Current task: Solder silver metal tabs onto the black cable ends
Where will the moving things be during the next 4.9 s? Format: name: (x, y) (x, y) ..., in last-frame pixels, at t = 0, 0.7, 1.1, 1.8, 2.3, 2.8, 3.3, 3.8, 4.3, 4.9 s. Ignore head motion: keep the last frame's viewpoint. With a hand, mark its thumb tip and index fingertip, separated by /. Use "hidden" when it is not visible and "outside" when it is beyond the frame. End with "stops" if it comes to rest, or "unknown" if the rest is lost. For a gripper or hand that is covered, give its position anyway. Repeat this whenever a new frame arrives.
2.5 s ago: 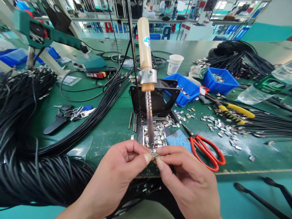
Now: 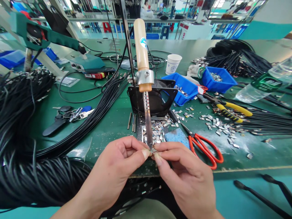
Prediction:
small metal connector with silver tab: (152, 151) (152, 151) (152, 153) (154, 161) (157, 169) (157, 170) (157, 169) (159, 178) (159, 176) (159, 174)
left hand: (154, 141)/(149, 146) (152, 148)/(146, 157) (151, 150)/(146, 159) (152, 159)/(149, 167) (155, 169)/(153, 178) (155, 170)/(153, 176) (157, 170)/(154, 176) (163, 182)/(156, 188) (163, 180)/(157, 190) (161, 178)/(156, 187)
right hand: (158, 158)/(156, 161) (158, 158)/(156, 161) (159, 161)/(157, 164) (161, 167)/(160, 172) (163, 166)/(162, 172) (162, 167)/(164, 173) (161, 164)/(164, 174) (163, 167)/(167, 175) (162, 165)/(167, 173) (161, 164)/(166, 171)

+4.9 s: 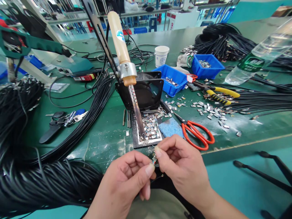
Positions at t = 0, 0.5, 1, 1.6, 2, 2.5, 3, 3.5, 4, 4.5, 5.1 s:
small metal connector with silver tab: (154, 160) (152, 156) (147, 149) (145, 143) stops
left hand: (155, 163)/(152, 172) (153, 158)/(151, 166) (147, 150)/(145, 153) (144, 144)/(142, 150) stops
right hand: (155, 151)/(160, 157) (153, 147)/(158, 155) (148, 140)/(155, 148) (147, 134)/(152, 142) (146, 132)/(150, 141) stops

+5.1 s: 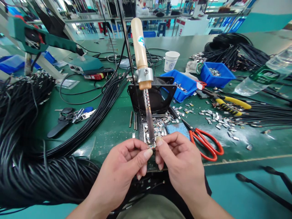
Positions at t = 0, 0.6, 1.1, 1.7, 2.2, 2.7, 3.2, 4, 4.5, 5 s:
small metal connector with silver tab: (153, 146) (153, 146) (155, 159) (159, 179) (159, 183) (160, 179) stops
thin solder wire: hidden hidden hidden (188, 205) (191, 210) (187, 212) (180, 202) (193, 210) (189, 210) (190, 213)
left hand: (153, 149)/(149, 155) (153, 149)/(149, 155) (156, 160)/(151, 164) (158, 175)/(157, 181) (160, 182)/(158, 191) (160, 178)/(157, 187) (155, 178)/(157, 188) (156, 176)/(157, 189) (157, 176)/(158, 189) (155, 175)/(155, 189)
right hand: (155, 138)/(160, 147) (155, 138)/(159, 147) (160, 150)/(162, 159) (173, 178)/(159, 182) (172, 183)/(163, 189) (178, 188)/(162, 184) (176, 183)/(164, 190) (177, 184)/(161, 179) (179, 186)/(161, 179) (184, 185)/(164, 179)

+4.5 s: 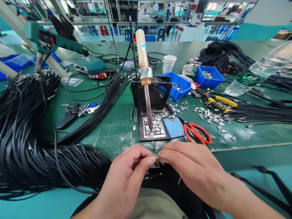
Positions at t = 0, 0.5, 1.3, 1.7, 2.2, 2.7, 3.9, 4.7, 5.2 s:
small metal connector with silver tab: (157, 158) (157, 157) (156, 157) (159, 156) (158, 155) (157, 155) (154, 150) (141, 155) (140, 154)
blue sponge: (174, 127) (174, 127) (174, 127) (174, 127) (174, 127) (174, 127) (174, 127) (157, 143) (157, 144)
thin solder wire: (180, 178) (180, 181) (178, 170) (178, 169) (177, 167) (176, 166) (184, 133) hidden hidden
left hand: (154, 154)/(156, 165) (153, 154)/(153, 166) (157, 158)/(155, 161) (159, 157)/(159, 166) (159, 156)/(160, 166) (158, 154)/(160, 163) (152, 150)/(151, 162) (141, 155)/(142, 165) (140, 153)/(140, 164)
right hand: (173, 163)/(158, 157) (176, 163)/(160, 158) (161, 150)/(163, 163) (163, 151)/(166, 164) (162, 150)/(166, 164) (161, 150)/(164, 162) (174, 128)/(182, 129) (159, 132)/(160, 143) (160, 134)/(159, 141)

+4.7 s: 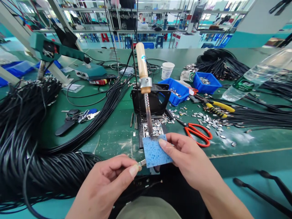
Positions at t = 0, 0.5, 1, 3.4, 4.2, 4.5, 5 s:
small metal connector with silver tab: (141, 164) (140, 163) (141, 163) (155, 151) (153, 144) stops
blue sponge: (157, 151) (157, 151) (150, 155) (178, 139) stops
left hand: (142, 164)/(142, 174) (140, 162)/(140, 173) (142, 164)/(141, 172) (152, 149)/(153, 160) (153, 144)/(154, 154) stops
right hand: (159, 139)/(160, 150) (160, 142)/(159, 148) (154, 146)/(156, 155) (176, 162)/(169, 167) (159, 151)/(156, 150) stops

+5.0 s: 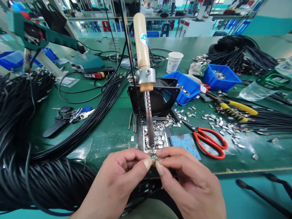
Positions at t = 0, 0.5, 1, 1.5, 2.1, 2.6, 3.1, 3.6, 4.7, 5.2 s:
small metal connector with silver tab: (153, 158) (153, 158) (153, 157) (153, 154) (153, 152) (153, 151) (154, 152) (154, 152) (153, 155) (157, 165)
left hand: (153, 158)/(155, 170) (153, 157)/(154, 170) (153, 157)/(155, 169) (153, 153)/(154, 166) (152, 151)/(153, 163) (153, 151)/(153, 163) (153, 150)/(153, 163) (152, 151)/(153, 164) (152, 154)/(152, 165) (158, 168)/(160, 175)
right hand: (160, 167)/(157, 168) (160, 168)/(155, 167) (161, 169)/(158, 170) (160, 164)/(157, 165) (160, 161)/(157, 162) (160, 159)/(157, 161) (160, 161)/(157, 163) (160, 159)/(157, 161) (160, 164)/(158, 167) (165, 175)/(165, 178)

